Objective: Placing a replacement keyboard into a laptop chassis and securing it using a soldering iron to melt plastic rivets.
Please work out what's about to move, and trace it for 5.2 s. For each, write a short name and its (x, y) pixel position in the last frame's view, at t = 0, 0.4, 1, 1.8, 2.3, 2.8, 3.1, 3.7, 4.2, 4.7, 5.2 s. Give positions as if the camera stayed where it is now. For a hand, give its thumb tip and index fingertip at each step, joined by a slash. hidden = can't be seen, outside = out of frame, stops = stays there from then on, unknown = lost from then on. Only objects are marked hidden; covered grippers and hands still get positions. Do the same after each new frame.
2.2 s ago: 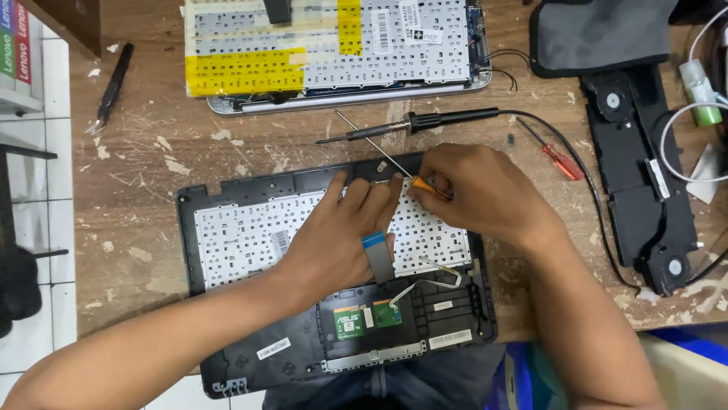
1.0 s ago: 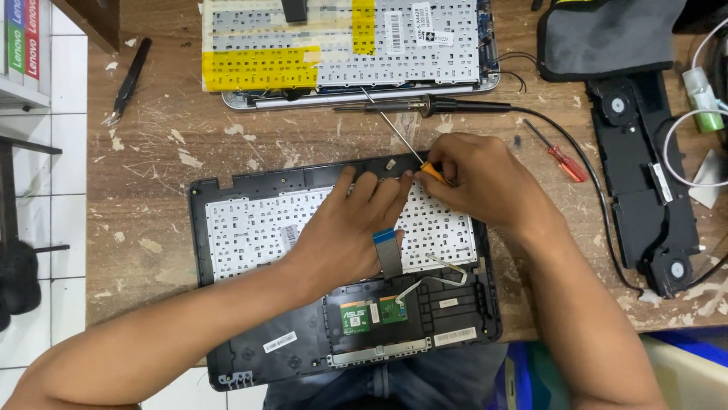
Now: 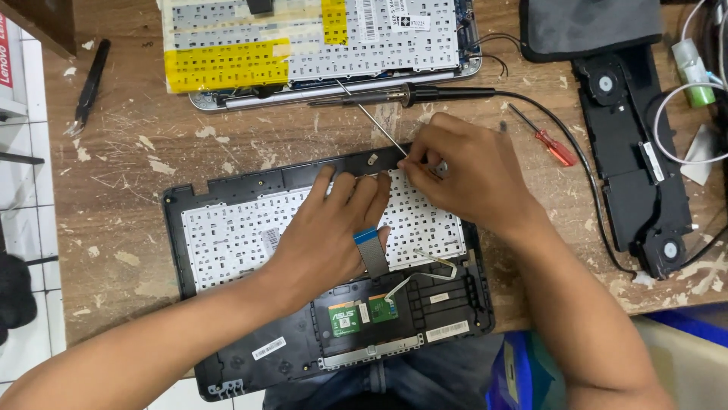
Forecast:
left hand: (388, 226)/(380, 193) (389, 224)/(379, 191) (389, 224)/(379, 193) (389, 229)/(392, 185) (393, 228)/(402, 166) (401, 234)/(401, 167) (404, 236)/(401, 170) (403, 235)/(397, 171) (404, 234)/(398, 170) (404, 236)/(398, 171) (404, 240)/(406, 181)
right hand: (410, 163)/(413, 161) (406, 174)/(418, 180) (408, 170)/(419, 178) (447, 165)/(457, 163) (441, 160)/(469, 168) (452, 162)/(482, 174) (451, 162)/(485, 177) (453, 160)/(471, 176) (451, 162)/(475, 168) (449, 162)/(480, 165) (451, 175)/(482, 173)

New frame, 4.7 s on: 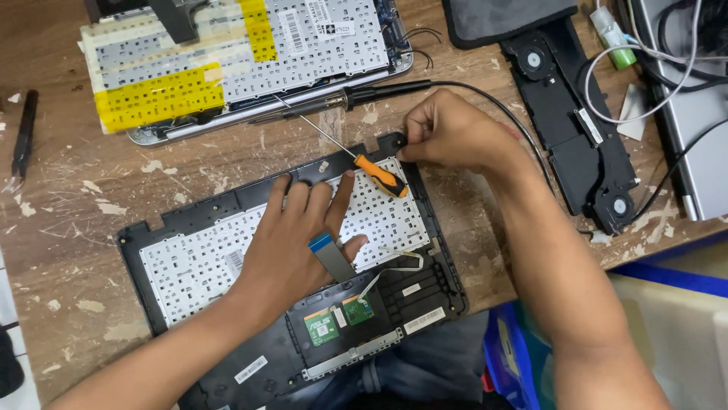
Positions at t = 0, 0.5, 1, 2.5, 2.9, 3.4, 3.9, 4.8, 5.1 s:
left hand: (364, 237)/(349, 174) (363, 240)/(357, 183) (364, 256)/(394, 230) (356, 254)/(417, 218) (365, 248)/(418, 216) (372, 250)/(416, 218) (366, 249)/(414, 221) (373, 255)/(422, 239) (372, 262)/(422, 239)
right hand: (399, 157)/(426, 156) (404, 169)/(430, 163) (405, 174)/(422, 169) (412, 194)/(423, 185) (413, 192)/(422, 187) (414, 192)/(422, 187) (413, 191)/(435, 180) (417, 212)/(434, 198) (417, 212)/(430, 197)

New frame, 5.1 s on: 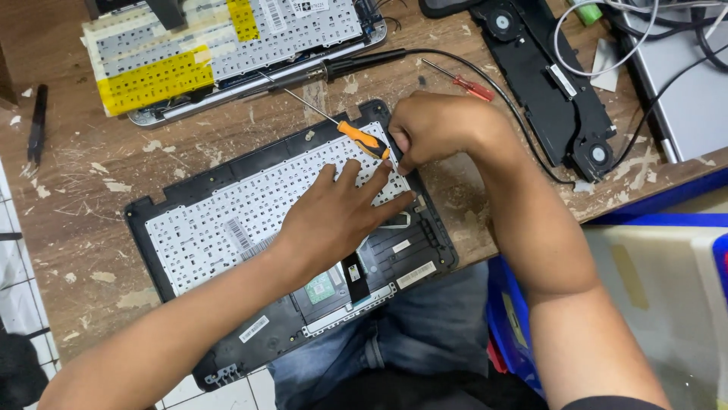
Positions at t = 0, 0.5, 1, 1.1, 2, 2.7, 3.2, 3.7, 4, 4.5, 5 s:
left hand: (366, 222)/(411, 195) (374, 223)/(414, 200) (350, 214)/(396, 212) (349, 216)/(393, 211) (327, 212)/(393, 205) (368, 219)/(387, 208) (375, 225)/(377, 211) (370, 215)/(373, 215) (367, 219)/(368, 223) (361, 226)/(364, 230) (360, 226)/(360, 229)
right hand: (405, 172)/(416, 155) (406, 173)/(418, 156) (407, 199)/(430, 176) (407, 202)/(429, 178) (409, 202)/(427, 177) (403, 205)/(421, 191) (398, 208)/(422, 189) (401, 208)/(408, 198) (396, 210)/(408, 202) (399, 211)/(413, 202) (397, 200)/(418, 197)

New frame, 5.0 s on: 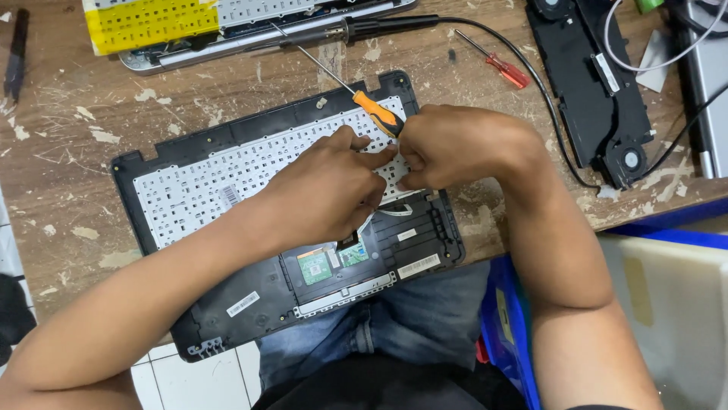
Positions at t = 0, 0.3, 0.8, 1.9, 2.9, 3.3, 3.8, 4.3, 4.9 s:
left hand: (365, 208)/(365, 211) (364, 205)/(364, 206) (363, 206)/(358, 209) (367, 203)/(362, 204) (383, 192)/(404, 168) (319, 202)/(352, 179) (261, 244)/(275, 188) (238, 250)/(264, 192) (239, 250)/(254, 182)
right hand: (408, 185)/(432, 183) (412, 183)/(436, 179) (405, 186)/(428, 178) (435, 137)/(465, 128) (449, 138)/(463, 135) (398, 165)/(397, 156) (296, 211)/(291, 206) (273, 235)/(269, 236) (262, 235)/(264, 237)

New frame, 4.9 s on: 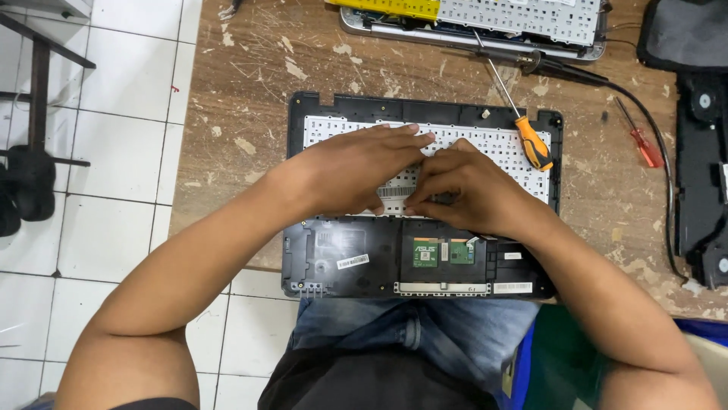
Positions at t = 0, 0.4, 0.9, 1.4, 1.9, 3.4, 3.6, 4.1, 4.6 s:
left hand: (371, 214)/(413, 160) (351, 226)/(347, 220) (379, 277)/(363, 215) (355, 270)/(326, 219) (355, 264)/(333, 216) (359, 263)/(330, 209) (356, 264)/(332, 207) (360, 263)/(336, 206) (362, 263)/(345, 213)
right hand: (408, 209)/(412, 211) (382, 212)/(383, 212) (388, 202)/(392, 213) (360, 211)/(374, 209) (357, 211)/(378, 209) (317, 182)/(334, 181) (329, 181)/(345, 183) (351, 178)/(363, 185) (372, 208)/(374, 205)

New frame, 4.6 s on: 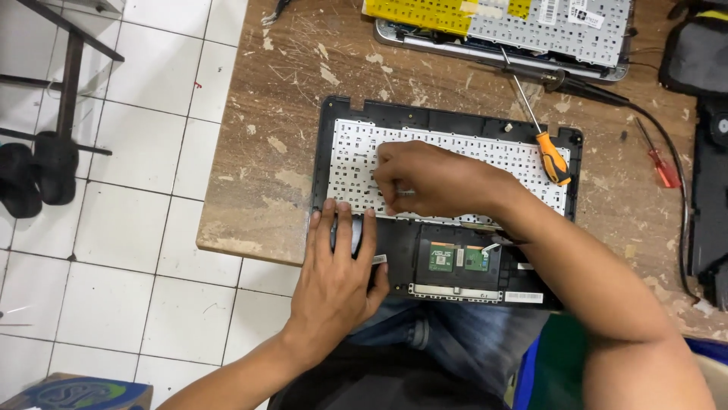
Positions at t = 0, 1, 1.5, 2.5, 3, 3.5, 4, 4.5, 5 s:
black laptop top case with white keyboard: (441, 206) (441, 206) (442, 208) (470, 189) stops
left hand: (383, 262)/(370, 213) (393, 257)/(384, 216) (393, 246)/(386, 216) (411, 206)/(410, 195) (450, 188)/(455, 151) (445, 188)/(461, 128) (439, 191)/(456, 137) (446, 187)/(461, 138) (452, 184)/(462, 153)
right hand: (394, 210)/(398, 207) (410, 212)/(409, 218) (424, 212)/(427, 210) (477, 176)/(488, 175) (472, 180)/(475, 171) (464, 181)/(471, 150) (466, 184)/(474, 161) (471, 182)/(480, 165) (472, 182)/(480, 164)

